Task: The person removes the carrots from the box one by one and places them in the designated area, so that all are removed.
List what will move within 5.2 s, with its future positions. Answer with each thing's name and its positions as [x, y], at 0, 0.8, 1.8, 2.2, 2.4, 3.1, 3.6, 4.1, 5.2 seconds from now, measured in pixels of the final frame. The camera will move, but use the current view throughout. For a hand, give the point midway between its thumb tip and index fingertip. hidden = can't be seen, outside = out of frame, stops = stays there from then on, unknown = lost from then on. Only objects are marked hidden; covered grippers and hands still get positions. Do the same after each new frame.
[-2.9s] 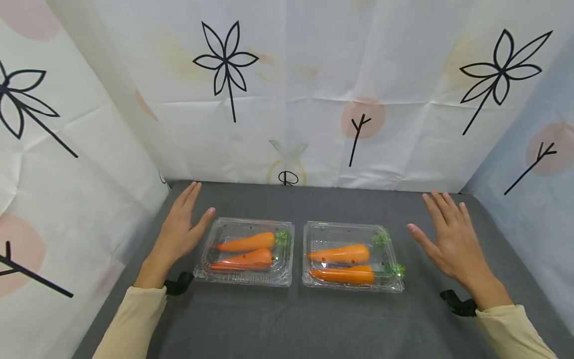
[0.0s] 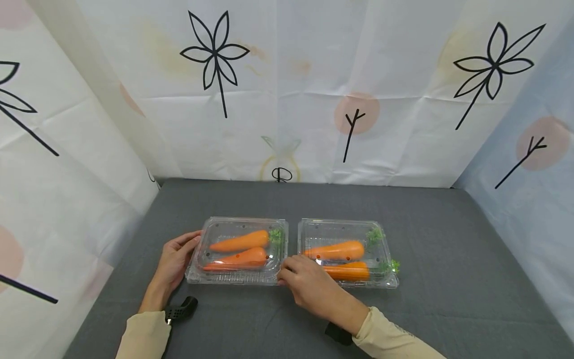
clear plastic clamshell box lid: [239, 248] [238, 236] [240, 196] [244, 189] [245, 187] [247, 187] [249, 191] [249, 197] [251, 201]
right hand: [276, 282] [277, 264] [278, 188] [280, 175] [281, 172] [281, 175] [282, 181] [283, 184] [283, 192]

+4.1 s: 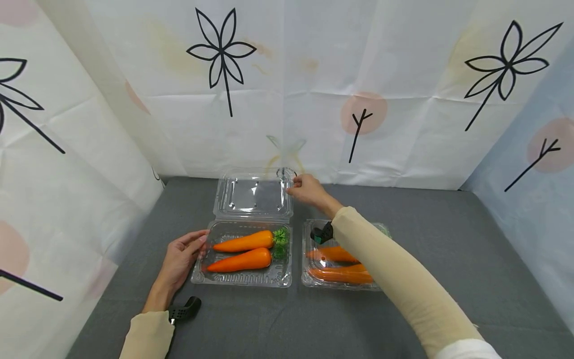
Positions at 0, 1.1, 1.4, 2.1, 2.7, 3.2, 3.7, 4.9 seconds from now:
right hand: [288, 184] [288, 192] [283, 191] [246, 234] [235, 259] [239, 266] [239, 271] [233, 269]

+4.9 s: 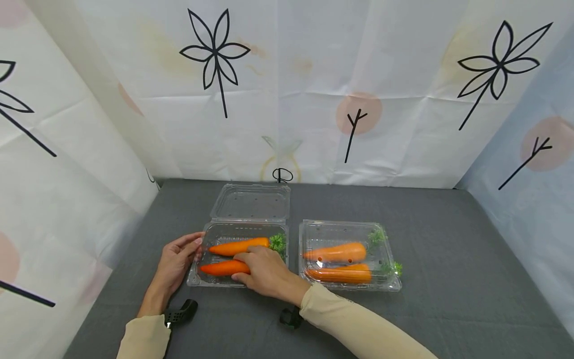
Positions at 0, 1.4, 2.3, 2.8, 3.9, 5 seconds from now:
dark orange carrot with green top: [234, 268] [228, 253] [254, 232] [285, 227] [354, 224] [419, 229]
right hand: [228, 271] [222, 258] [250, 238] [281, 233] [348, 229] [414, 230]

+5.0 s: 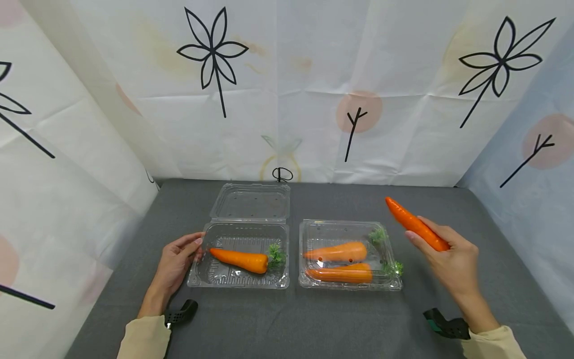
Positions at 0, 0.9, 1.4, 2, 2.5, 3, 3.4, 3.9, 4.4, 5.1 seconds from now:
dark orange carrot with green top: [420, 228] [438, 231] [450, 233] [479, 235] [488, 239] [486, 241] [486, 241] [488, 241] [488, 236] [499, 245]
right hand: [415, 229] [437, 232] [451, 234] [479, 235] [491, 239] [490, 241] [490, 240] [491, 239] [488, 230] [467, 219]

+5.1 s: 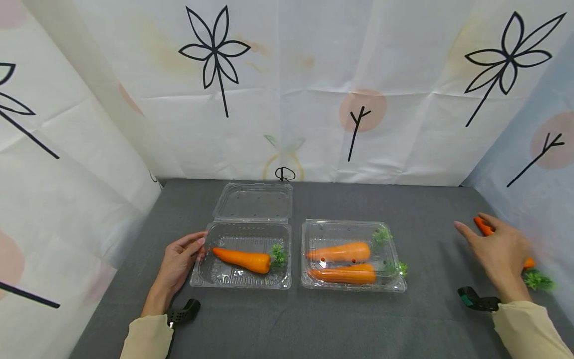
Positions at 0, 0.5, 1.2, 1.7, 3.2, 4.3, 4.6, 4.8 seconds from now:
right hand: [473, 220] [438, 219] [373, 225] [348, 228] [301, 244] [265, 254] [258, 258] [253, 261]

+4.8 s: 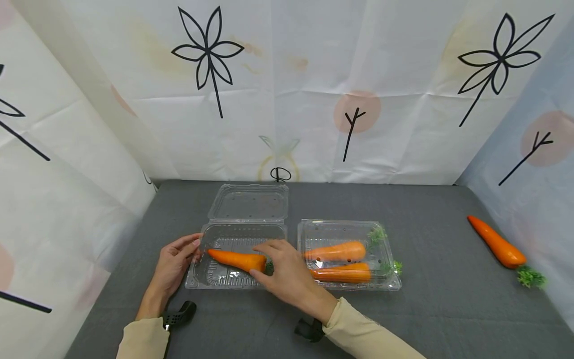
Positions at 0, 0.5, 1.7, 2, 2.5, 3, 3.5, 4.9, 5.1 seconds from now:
orange carrot with green top: [242, 261] [242, 261] [240, 264] [240, 267] [240, 265] [241, 262] [236, 254] [272, 238] [278, 236]
right hand: [249, 262] [246, 263] [240, 267] [239, 270] [239, 268] [238, 264] [236, 258] [273, 244] [280, 242]

